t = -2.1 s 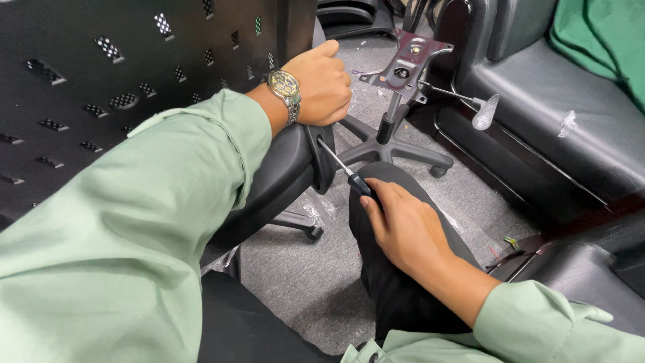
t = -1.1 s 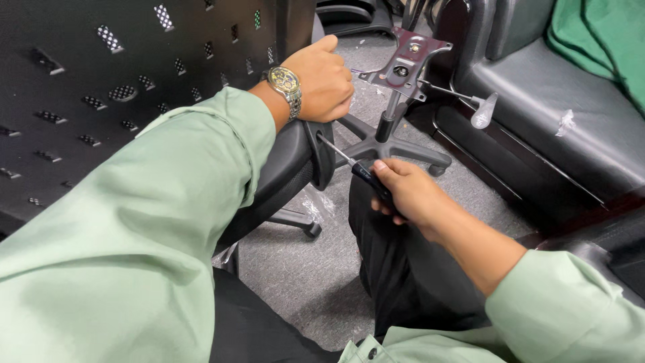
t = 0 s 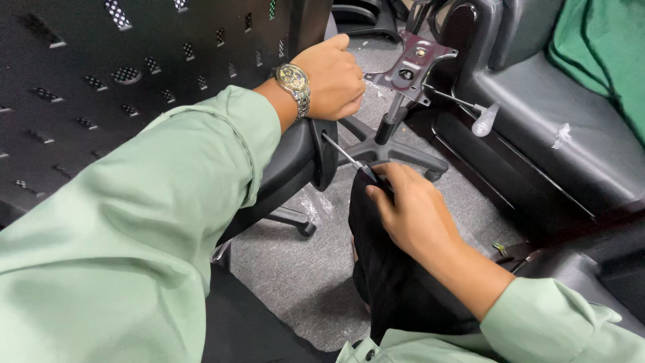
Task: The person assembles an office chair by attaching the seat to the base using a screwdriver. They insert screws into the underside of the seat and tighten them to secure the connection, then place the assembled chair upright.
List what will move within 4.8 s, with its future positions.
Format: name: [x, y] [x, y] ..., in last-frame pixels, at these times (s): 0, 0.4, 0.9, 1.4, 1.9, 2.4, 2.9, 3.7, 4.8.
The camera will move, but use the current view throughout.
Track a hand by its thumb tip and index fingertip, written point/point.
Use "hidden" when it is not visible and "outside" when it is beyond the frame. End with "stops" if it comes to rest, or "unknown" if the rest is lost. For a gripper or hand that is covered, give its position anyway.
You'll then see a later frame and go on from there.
black-handled screwdriver: [366, 172] [365, 185] [357, 172] [366, 173] [365, 170] [359, 174] [357, 190] [344, 175] [327, 210]
black mesh office chair: [197, 86] [200, 85] [167, 80] [178, 78] [183, 69] [183, 77] [171, 152] [171, 152] [152, 159]
left hand: [358, 99]/[337, 95] [357, 99]/[336, 96] [321, 101]/[317, 96] [322, 105]/[320, 104] [323, 110]/[322, 109] [326, 111]/[323, 108] [357, 106]/[337, 121] [324, 145]/[341, 154] [316, 172]/[325, 181]
right hand: [369, 191]/[378, 171] [370, 179]/[362, 192] [364, 187]/[368, 173] [376, 179]/[375, 179] [381, 167]/[382, 176] [376, 182]/[370, 187] [364, 202]/[357, 192] [346, 64]/[323, 76] [320, 107]/[309, 121]

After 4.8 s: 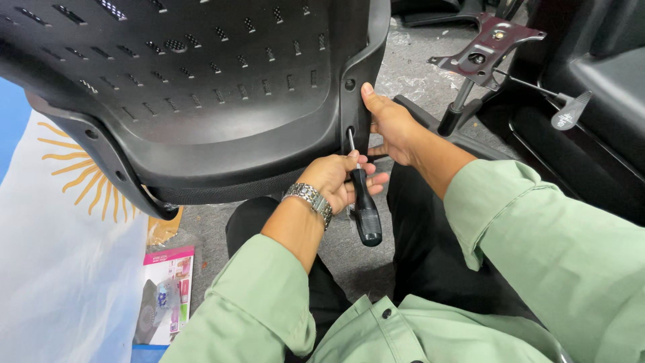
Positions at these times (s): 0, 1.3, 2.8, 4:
black-handled screwdriver: [362, 190] [370, 179] [371, 172] [375, 216]
black mesh office chair: [207, 111] [215, 101] [221, 64] [197, 103]
left hand: [355, 151]/[363, 161] [340, 91]/[336, 77] [388, 62]/[381, 18] [386, 50]/[386, 11]
right hand: [365, 84]/[355, 101] [381, 186]/[375, 200] [374, 177]/[367, 192] [373, 217]/[376, 230]

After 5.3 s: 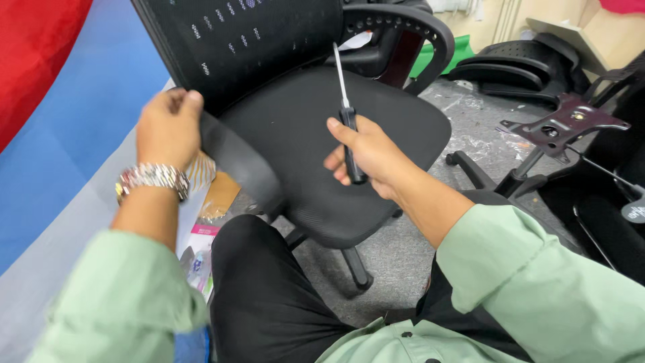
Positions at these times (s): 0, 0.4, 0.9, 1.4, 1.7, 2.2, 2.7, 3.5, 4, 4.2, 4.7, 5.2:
black-handled screwdriver: [349, 119] [344, 118] [346, 122] [341, 48] outside [369, 34] stops
black mesh office chair: [312, 106] [306, 92] [319, 90] [312, 29] outside outside outside stops
left hand: [212, 103]/[196, 92] [207, 134]/[209, 117] [195, 118]/[211, 103] [137, 53]/[157, 43] outside [240, 19]/outside outside [333, 25]/outside [334, 28]/outside [334, 29]/outside [333, 32]/outside [335, 35]/outside
right hand: [335, 127]/[333, 131] [354, 138]/[350, 112] [366, 133]/[371, 118] [371, 76]/[369, 53] outside [425, 65]/[418, 31] [432, 12]/outside [399, 13]/outside [398, 17]/outside [398, 22]/outside unknown

